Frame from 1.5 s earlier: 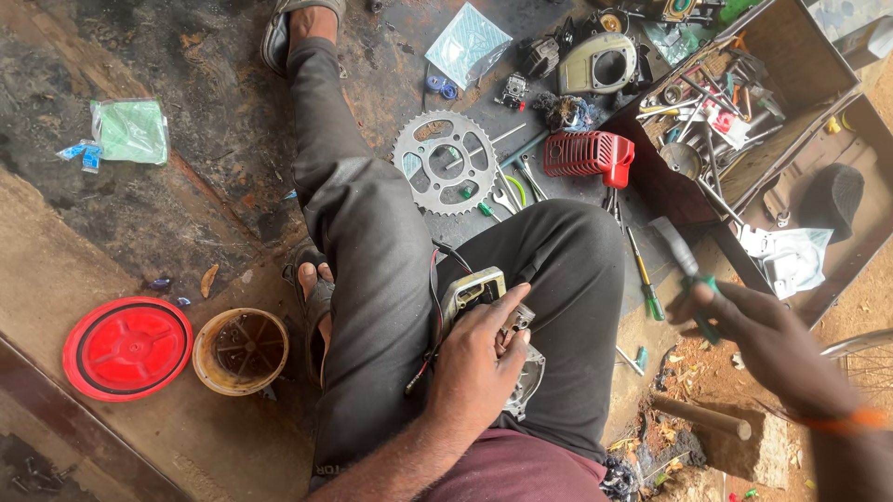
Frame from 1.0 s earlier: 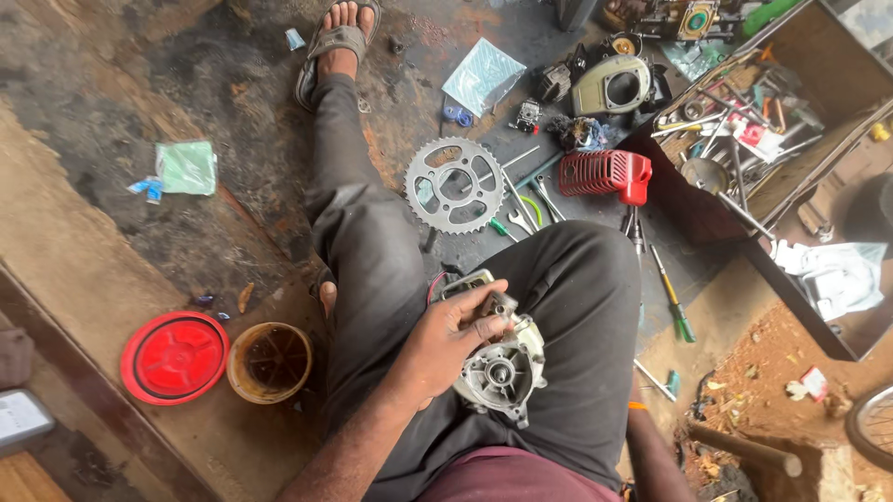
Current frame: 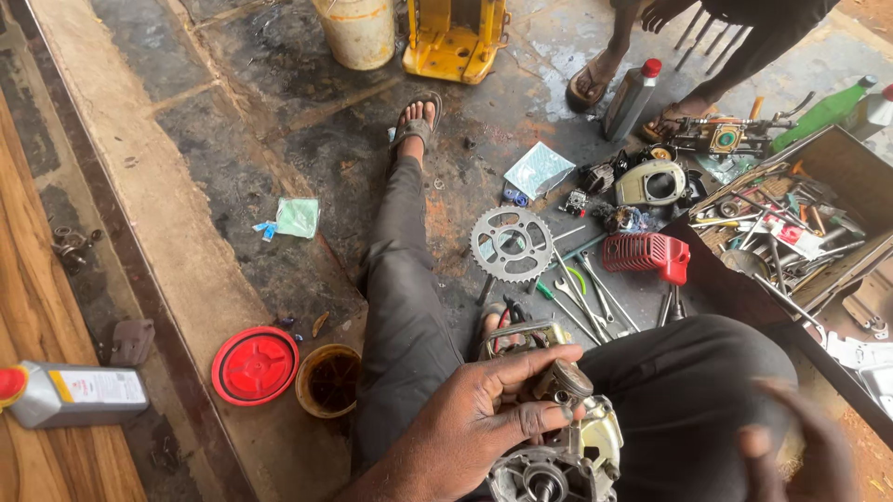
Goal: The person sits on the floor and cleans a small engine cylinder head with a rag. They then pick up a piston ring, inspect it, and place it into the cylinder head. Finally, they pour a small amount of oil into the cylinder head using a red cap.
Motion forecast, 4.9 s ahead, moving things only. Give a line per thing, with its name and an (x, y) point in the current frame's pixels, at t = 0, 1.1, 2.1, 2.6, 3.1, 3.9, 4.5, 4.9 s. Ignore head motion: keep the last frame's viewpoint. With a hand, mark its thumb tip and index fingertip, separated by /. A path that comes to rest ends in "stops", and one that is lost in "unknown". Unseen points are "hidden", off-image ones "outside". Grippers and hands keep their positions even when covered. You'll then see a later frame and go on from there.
engine crankcase with piston: (555, 432) (527, 292) (528, 212) (520, 213) (512, 209) (532, 204) (534, 231) (532, 239)
left hand: (554, 413)/(571, 354) (546, 307)/(549, 258) (524, 243)/(510, 215) (513, 249)/(489, 217) (494, 235)/(481, 218) (510, 211)/(502, 189) (520, 256)/(511, 221) (523, 264)/(503, 231)
right hand: (736, 429)/(773, 397) (562, 323)/(549, 298) (536, 215)/(525, 206) (542, 222)/(540, 198) (502, 260)/(538, 207) (515, 252)/(550, 219) (516, 277)/(538, 232) (517, 288)/(550, 234)

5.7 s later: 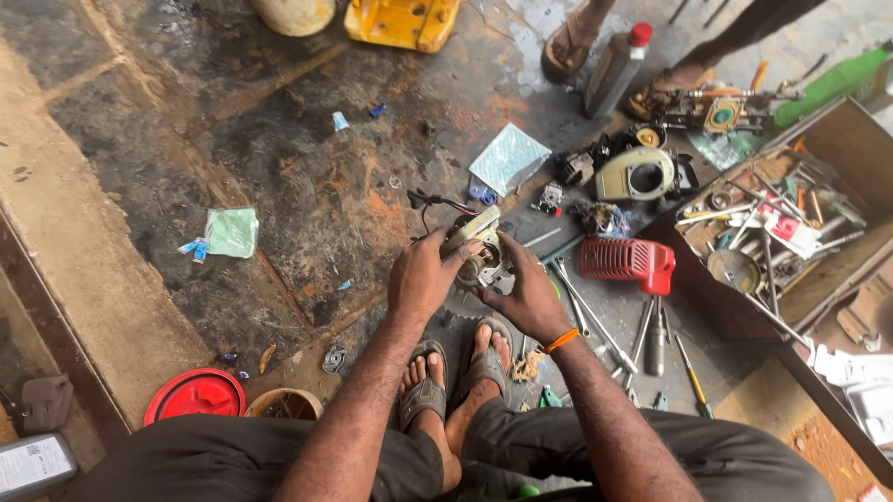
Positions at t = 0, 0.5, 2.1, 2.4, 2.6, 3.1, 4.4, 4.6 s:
engine crankcase with piston: (477, 251) (472, 244) (467, 236) stops
finned cylinder head: (578, 167) (578, 167) (574, 158) (595, 185) (617, 255) (476, 393) (339, 282) (338, 293)
multicoloured rag: (601, 219) (601, 219) (601, 219) (601, 219) (601, 219) (601, 219) (533, 296) (412, 339)
right hand: (475, 292)/(502, 229) (463, 295)/(501, 218) (566, 173)/(575, 139) (604, 190)/(599, 176) (640, 258)/(603, 244) (510, 407)/(488, 319) (546, 314)/(538, 275) (422, 366)/(421, 329)

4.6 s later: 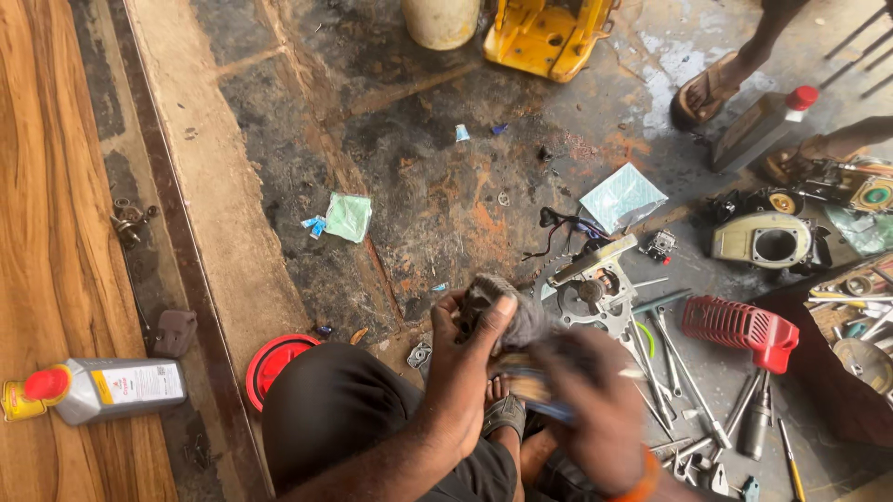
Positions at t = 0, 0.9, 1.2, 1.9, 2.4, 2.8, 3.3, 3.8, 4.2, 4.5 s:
finned cylinder head: (488, 310) (473, 297) (483, 317) (486, 318) (502, 327) (495, 359) (496, 353) (490, 342) (459, 331) (461, 340)
multicoloured rag: (544, 370) (503, 349) (516, 378) (510, 426) (523, 418) (535, 411) (542, 397) (496, 396) (572, 410) (558, 421)
left hand: (499, 304)/(480, 296) (476, 301)/(462, 284) (519, 333)/(479, 290) (541, 346)/(473, 273) (551, 352)/(481, 281) (484, 314)/(502, 308) (506, 319)/(511, 299) (509, 313)/(492, 328) (432, 259)/(462, 295) (427, 260)/(470, 301)
right hand: (538, 397)/(551, 361) (521, 396)/(520, 338) (502, 414)/(504, 354) (501, 414)/(492, 378) (510, 391)/(522, 360) (503, 418)/(490, 398) (513, 420)/(506, 424) (531, 429)/(528, 398) (592, 396)/(575, 368) (557, 406)/(560, 374)

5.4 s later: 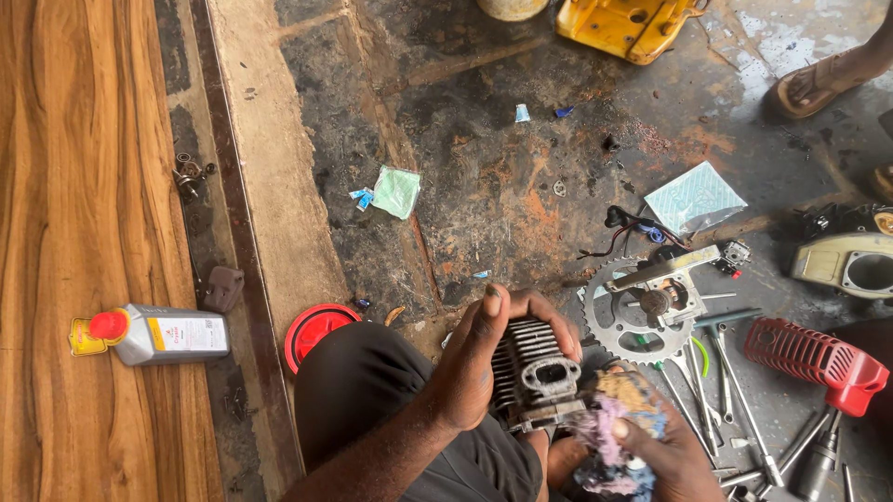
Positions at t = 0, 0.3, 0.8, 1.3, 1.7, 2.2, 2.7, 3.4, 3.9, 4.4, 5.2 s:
finned cylinder head: (537, 374) (539, 352) (529, 353) (532, 369) (539, 369) (512, 343) (509, 326) (558, 363) (540, 370) (542, 363) (552, 382)
multicoloured rag: (618, 432) (565, 415) (649, 460) (631, 434) outside (661, 460) (617, 414) (615, 370) (592, 374) (645, 365) (544, 360)
left hand: (488, 286)/(558, 346) (497, 268)/(539, 320) (501, 279)/(546, 326) (472, 352)/(547, 348) (521, 380)/(549, 346) (434, 268)/(518, 309) (459, 259)/(510, 284) (584, 359)/(574, 328) (566, 344)/(564, 342) (541, 317)/(548, 329) (509, 324)/(537, 341)
right hand: (623, 425)/(620, 387) (567, 430)/(593, 376) (629, 444)/(625, 403) (654, 408)/(633, 377) outside/(551, 466) (679, 430)/(670, 397) (637, 382)/(628, 348) (623, 349)/(609, 334) (598, 394)/(601, 354) (666, 381)/(660, 344) (549, 375)/(553, 337)

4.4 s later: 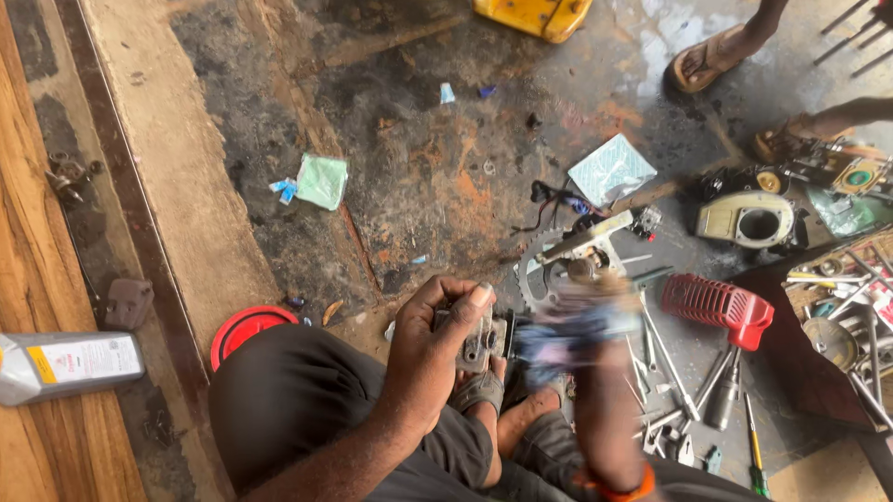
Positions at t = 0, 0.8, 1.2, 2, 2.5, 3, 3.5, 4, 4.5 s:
finned cylinder head: (479, 339) (490, 356) (495, 365) (489, 342) (485, 329) (476, 326) (469, 321) (465, 311) (463, 315)
multicoloured rag: (575, 328) (481, 333) (572, 325) (506, 350) (637, 365) (551, 410) (529, 389) (458, 415) (527, 411)
left hand: (474, 294)/(483, 304) (443, 304)/(474, 318) (468, 308)/(496, 339) (470, 291)/(472, 357) (496, 299)/(505, 307) (466, 285)/(473, 297) (468, 290)/(469, 293) (439, 275)/(460, 293) (437, 273)/(470, 296)
right hand: (594, 341)/(587, 306) (487, 350)/(488, 312) (604, 301)/(575, 296) (522, 365)/(533, 319) (672, 321)/(633, 297) (571, 407)/(554, 356) (541, 375)/(534, 339) (483, 407)/(489, 386) (540, 399)/(543, 360)

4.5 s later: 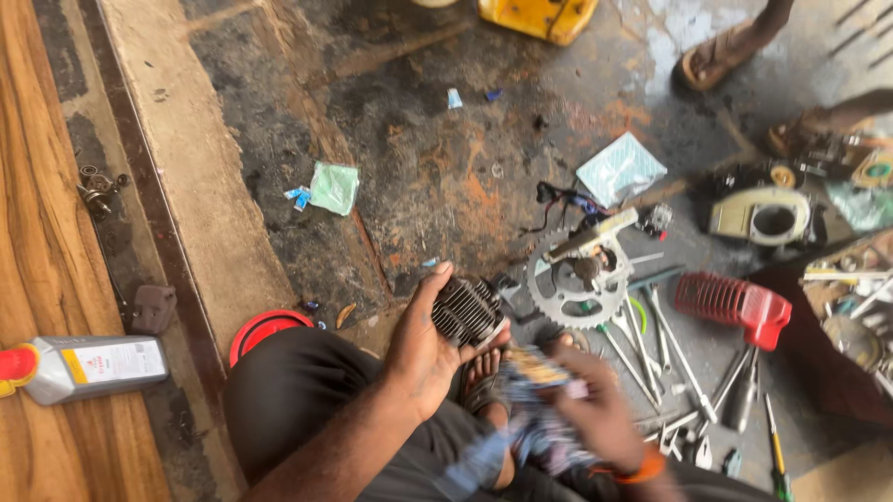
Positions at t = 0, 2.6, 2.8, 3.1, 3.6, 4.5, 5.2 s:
multicoloured rag: (537, 411) (617, 393) stops
grey gasket: hidden outside (850, 447) (623, 409) (568, 361) (526, 323) (604, 253)
right hand: (548, 397)/(551, 358) outside outside/(884, 465) (663, 415)/(656, 411) (629, 442)/(632, 422) (572, 278)/(592, 247) (616, 275)/(626, 241)

